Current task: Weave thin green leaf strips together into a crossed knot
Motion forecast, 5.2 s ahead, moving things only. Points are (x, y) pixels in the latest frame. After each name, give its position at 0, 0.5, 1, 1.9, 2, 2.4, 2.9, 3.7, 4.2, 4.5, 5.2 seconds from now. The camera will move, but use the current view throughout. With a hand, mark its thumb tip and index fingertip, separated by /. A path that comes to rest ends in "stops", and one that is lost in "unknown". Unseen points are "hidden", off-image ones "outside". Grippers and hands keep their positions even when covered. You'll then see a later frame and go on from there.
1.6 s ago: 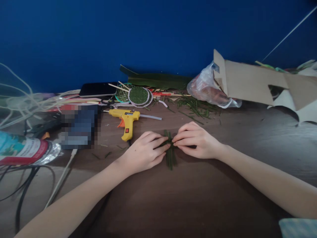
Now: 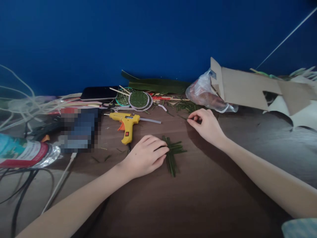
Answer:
thin green leaf strip: (185, 119) (187, 120) (173, 128) (165, 133) (165, 135) (171, 125) (177, 120) (180, 120) (172, 127) (172, 128) (178, 138)
left hand: (165, 154)/(168, 151) (158, 142)/(163, 142) (158, 137)/(162, 133) (152, 135)/(152, 142) (153, 136)/(153, 142) (155, 137)/(157, 139) (168, 166)/(171, 166) (165, 153)/(169, 159) (163, 149)/(166, 150) (164, 151)/(168, 149) (168, 160)/(171, 154)
right hand: (189, 119)/(190, 120) (188, 119)/(187, 123) (180, 126)/(179, 130) (178, 131)/(176, 131) (175, 137)/(173, 137) (181, 127)/(180, 130) (185, 123)/(183, 127) (187, 122)/(185, 126) (182, 129)/(181, 130) (183, 131)/(182, 133) (183, 138)/(183, 142)

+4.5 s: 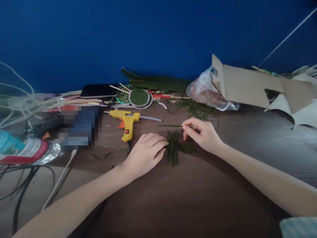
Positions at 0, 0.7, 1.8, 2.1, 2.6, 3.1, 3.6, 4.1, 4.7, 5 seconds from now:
thin green leaf strip: (172, 126) (178, 135) (174, 123) (172, 124) (172, 125) (172, 125) (172, 126) (172, 127) (173, 129) (173, 131)
left hand: (164, 149)/(168, 147) (168, 157)/(171, 151) (166, 148)/(170, 146) (159, 141)/(161, 140) (170, 143)/(167, 135) stops
right hand: (183, 128)/(183, 131) (183, 135)/(183, 139) (185, 126)/(186, 130) (182, 126)/(184, 130) (181, 127)/(184, 131) (182, 126)/(184, 131) (182, 127)/(184, 131) (182, 127)/(184, 132) (181, 129)/(185, 134) (180, 132)/(184, 136)

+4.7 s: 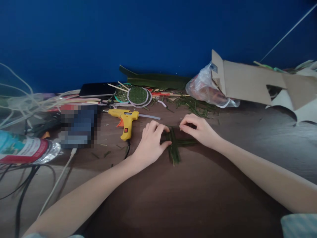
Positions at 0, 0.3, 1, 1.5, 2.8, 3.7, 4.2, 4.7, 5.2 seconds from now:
left hand: (167, 142)/(167, 133) (166, 142)/(167, 134) (167, 142)/(168, 133) (168, 144)/(171, 136) (172, 139)/(169, 143) (169, 141)/(169, 146) stops
right hand: (180, 127)/(184, 132) (179, 130)/(183, 134) (179, 136)/(183, 138) (179, 136)/(184, 138) (173, 138)/(177, 144) (176, 135)/(175, 134) stops

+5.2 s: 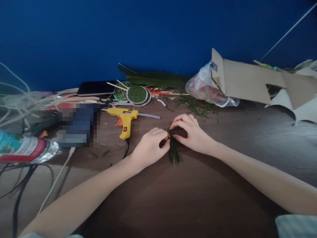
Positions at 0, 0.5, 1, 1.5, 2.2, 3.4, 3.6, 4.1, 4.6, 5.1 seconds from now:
left hand: (167, 140)/(166, 146) (166, 140)/(166, 146) (166, 140)/(166, 146) (166, 140)/(168, 144) (169, 143)/(172, 141) (171, 144)/(173, 140) (172, 143)/(176, 140) (170, 144)/(172, 140) (169, 143)/(170, 141) (170, 144)/(175, 141)
right hand: (176, 135)/(173, 132) (176, 135)/(173, 133) (176, 134)/(173, 136) (178, 138)/(177, 139) (180, 136)/(177, 132) (179, 132)/(180, 130) (178, 132)/(177, 128) (180, 130)/(177, 125) stops

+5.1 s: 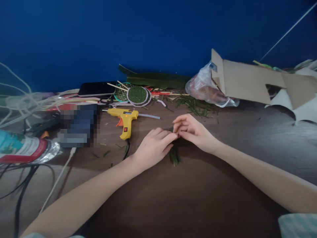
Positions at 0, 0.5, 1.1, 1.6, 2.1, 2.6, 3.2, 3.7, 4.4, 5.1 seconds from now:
left hand: (170, 144)/(175, 141) (169, 143)/(172, 139) (169, 143)/(171, 139) (170, 143)/(172, 140) (169, 144)/(171, 139) (169, 143)/(172, 138) (169, 144)/(173, 136) (170, 143)/(176, 139) (170, 144)/(175, 138) (168, 143)/(174, 134)
right hand: (180, 133)/(176, 124) (182, 129)/(179, 127) (178, 135)/(177, 130) (177, 129)/(177, 131) (182, 129)/(182, 132) (180, 133)/(179, 134) (181, 136)/(180, 135) (178, 137)/(177, 137) (178, 136)/(176, 134) (182, 130)/(188, 129)

